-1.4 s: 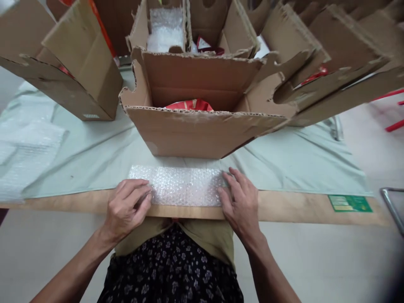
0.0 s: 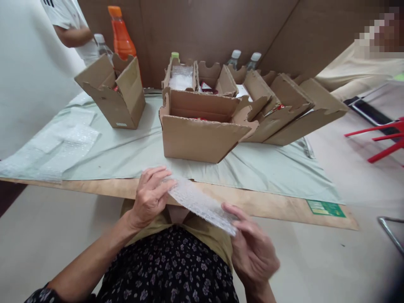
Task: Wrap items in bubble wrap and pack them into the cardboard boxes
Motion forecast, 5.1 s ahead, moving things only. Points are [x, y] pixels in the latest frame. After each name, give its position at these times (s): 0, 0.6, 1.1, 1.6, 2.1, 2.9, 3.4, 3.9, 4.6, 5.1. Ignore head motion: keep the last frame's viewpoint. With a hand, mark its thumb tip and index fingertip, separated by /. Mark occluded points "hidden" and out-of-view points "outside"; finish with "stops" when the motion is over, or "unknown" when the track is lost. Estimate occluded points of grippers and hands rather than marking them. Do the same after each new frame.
bubble wrap strip: [193, 198] [177, 191] [175, 184] [171, 189] [168, 182] [212, 175] [226, 116] [225, 129] [206, 139] [198, 136]
open cardboard box with red snack bags: [202, 128] [202, 128] [202, 128] [202, 128] [202, 128] [202, 128] [202, 126] [200, 120] [172, 150] [174, 146]
left hand: [166, 184]/[178, 184] [170, 229]/[178, 209] [164, 191]/[165, 175] [161, 198]/[165, 188] [154, 199]/[151, 188] [171, 184]/[173, 166] [176, 137]/[186, 136] [171, 135]/[176, 115] [150, 175]/[139, 156] [152, 174]/[133, 155]
right hand: [233, 230]/[233, 228] [184, 219]/[176, 220] [185, 210]/[178, 198] [187, 200]/[185, 191] [176, 192]/[171, 188] [226, 174]/[229, 170] [232, 111]/[237, 112] [222, 122]/[236, 124] [208, 155]/[210, 142] [203, 156]/[207, 151]

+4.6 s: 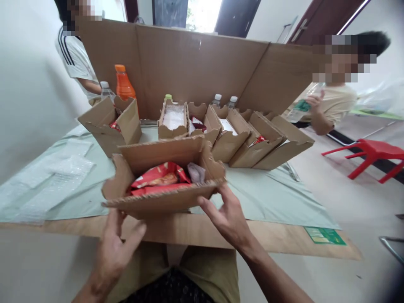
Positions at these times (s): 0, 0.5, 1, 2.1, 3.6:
bubble wrap strip: [196, 173] [189, 170] [152, 160] [161, 179] hidden
open cardboard box with red snack bags: [165, 185] [166, 182] [128, 182] [153, 164] [142, 127]
left hand: [142, 213]/[131, 191] [144, 211]/[126, 190] [125, 221]/[108, 206] unknown
right hand: [199, 190]/[200, 176] [195, 189]/[199, 184] [162, 174]/[162, 157] [162, 190]/[164, 181] [159, 175]/[155, 173]

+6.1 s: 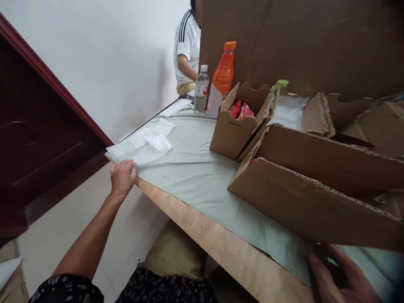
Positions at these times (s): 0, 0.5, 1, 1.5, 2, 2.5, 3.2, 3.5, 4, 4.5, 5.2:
long bubble wrap strip: [148, 152] [222, 302] [238, 245] [243, 233] [242, 233] [241, 232] [239, 239] [245, 259] [208, 201] [205, 199] [201, 196]
left hand: [135, 166]/[138, 166] outside [206, 199]/[199, 202] [201, 187]/[199, 173] [195, 217]/[202, 203] [201, 238]/[212, 224] [193, 220]/[201, 219] [196, 215]/[205, 217] [188, 173]/[201, 168] [188, 236]/[194, 225] [181, 220]/[183, 206]

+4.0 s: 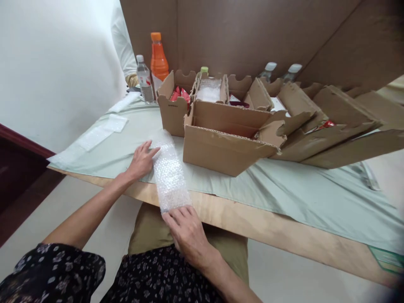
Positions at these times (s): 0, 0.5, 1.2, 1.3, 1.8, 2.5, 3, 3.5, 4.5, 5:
long bubble wrap strip: [169, 173] [164, 170] [161, 170] [162, 169] [161, 168] [162, 171] [168, 175] [169, 181] [179, 217] [292, 102]
left hand: [149, 156]/[159, 149] [155, 203]/[160, 193] [148, 194]/[147, 182] [148, 193]/[147, 181] [148, 189]/[150, 181] [151, 191]/[151, 182] [156, 188]/[157, 179] [157, 190]/[159, 180] [177, 217]/[182, 204] [202, 143]/[212, 131]
right hand: [171, 224]/[163, 222] [164, 209]/[160, 191] [175, 206]/[178, 185] [175, 203]/[177, 182] [171, 198]/[164, 196] [170, 199]/[165, 196] [173, 201]/[168, 191] [175, 198]/[174, 186] [187, 212]/[185, 200] [304, 105]/[320, 95]

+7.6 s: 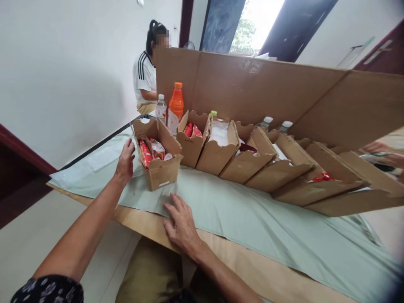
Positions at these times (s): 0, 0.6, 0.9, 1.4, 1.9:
open cardboard box with white label and snack bags: [157, 154] [155, 145] [164, 135] [166, 134] [168, 134]
left hand: [135, 144]/[135, 136] [151, 167]/[144, 157] [157, 156]/[155, 148] [158, 156]/[158, 147] [157, 154]/[153, 147]
right hand: [169, 222]/[162, 204] [172, 180]/[168, 160] [175, 179]/[171, 164] [173, 178]/[172, 161] [178, 173]/[175, 161]

